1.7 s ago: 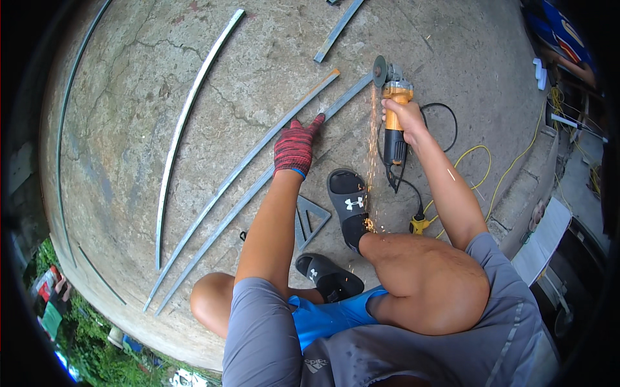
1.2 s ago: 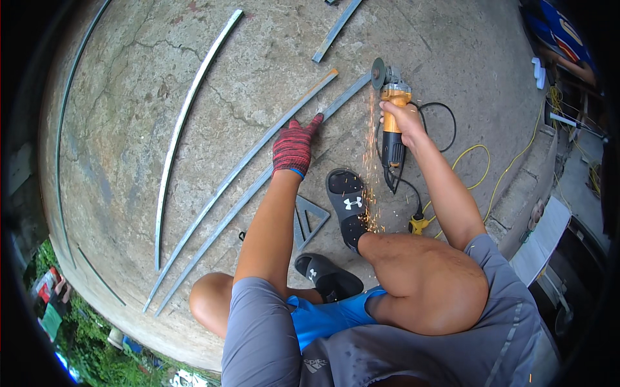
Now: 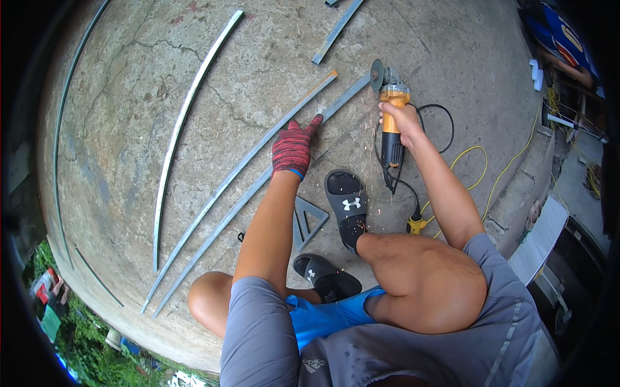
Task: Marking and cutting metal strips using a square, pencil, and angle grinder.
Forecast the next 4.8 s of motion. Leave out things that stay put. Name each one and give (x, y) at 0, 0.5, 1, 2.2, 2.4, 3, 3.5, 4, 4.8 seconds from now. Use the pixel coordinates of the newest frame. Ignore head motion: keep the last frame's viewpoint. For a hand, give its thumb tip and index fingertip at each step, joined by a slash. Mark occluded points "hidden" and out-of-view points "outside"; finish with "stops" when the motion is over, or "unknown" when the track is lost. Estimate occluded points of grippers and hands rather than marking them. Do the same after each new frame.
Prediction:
orange and black angle grinder: (392, 110) (391, 110) (392, 113) (400, 133) (396, 129) stops
long galvanized metal strip: (262, 181) (261, 180) (261, 180) (242, 195) (244, 196) (249, 196) stops
right hand: (379, 105)/(381, 106) (378, 104)/(380, 105) (381, 108)/(383, 108) (385, 133)/(388, 130) stops

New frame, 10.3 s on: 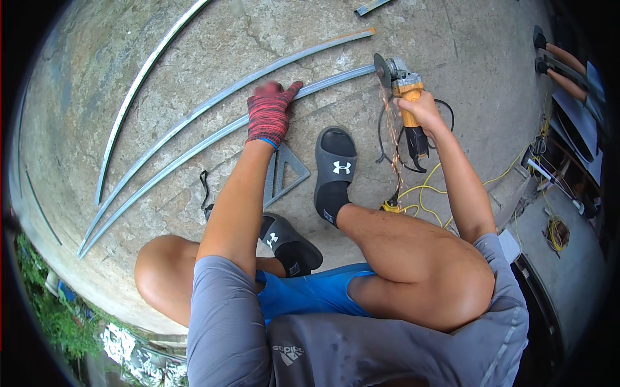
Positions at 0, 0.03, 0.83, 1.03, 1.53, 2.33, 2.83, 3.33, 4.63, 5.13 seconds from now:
orange and black angle grinder: (409, 104) (409, 104) (408, 104) (409, 104) (412, 107) (415, 107) (415, 117) (407, 114) (432, 88) (432, 88)
right hand: (394, 101)/(397, 98) (394, 101)/(397, 98) (394, 101)/(397, 98) (394, 103)/(398, 99) (398, 104)/(400, 101) (412, 100)/(406, 99) (414, 111)/(403, 108) (385, 119)/(387, 114) (403, 87)/(403, 86) (406, 95)/(403, 88)

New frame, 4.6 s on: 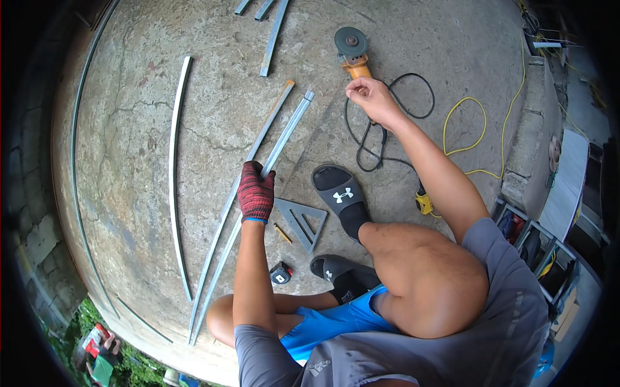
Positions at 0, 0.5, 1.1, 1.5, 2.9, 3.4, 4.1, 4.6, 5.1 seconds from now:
long galvanized metal strip: (241, 215) (246, 217) (244, 217) (236, 237) (236, 237) (251, 215) stops
yellow pencil: (282, 232) (282, 232) (282, 232) (282, 232) (315, 147) (342, 106) (340, 103) (309, 127) (328, 106)
left hand: (272, 174)/(258, 168) (274, 175)/(262, 168) (275, 171)/(266, 164) (260, 204)/(250, 208) (297, 163)/(290, 160) (275, 178)/(269, 171) stops
right hand: (347, 94)/(349, 91) (334, 110)/(327, 106) (333, 110)/(336, 98) (343, 112)/(346, 104) (317, 155)/(323, 158) (338, 109)/(341, 115) (337, 109)/(343, 114) (311, 130)/(318, 135) (325, 112)/(329, 121)

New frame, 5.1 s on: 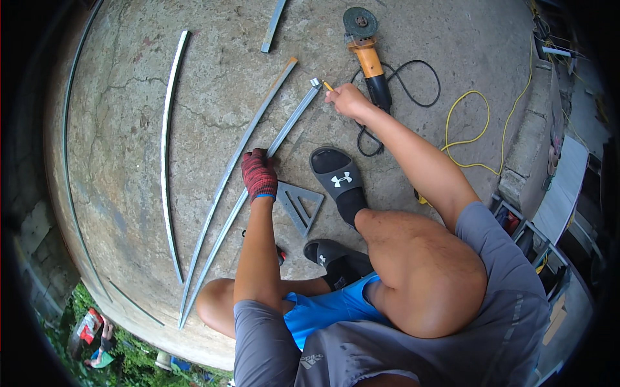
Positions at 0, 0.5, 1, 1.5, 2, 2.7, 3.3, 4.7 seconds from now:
yellow pencil: (329, 87) (336, 84) (311, 96) (334, 81) (328, 87) (328, 92) (339, 78) (364, 113)
right hand: (326, 93)/(330, 103) (330, 92)/(337, 98) (314, 102)/(320, 106) (333, 88)/(339, 89) (328, 97)/(332, 97) (327, 101)/(332, 104) (335, 87)/(337, 91) (367, 120)/(363, 122)

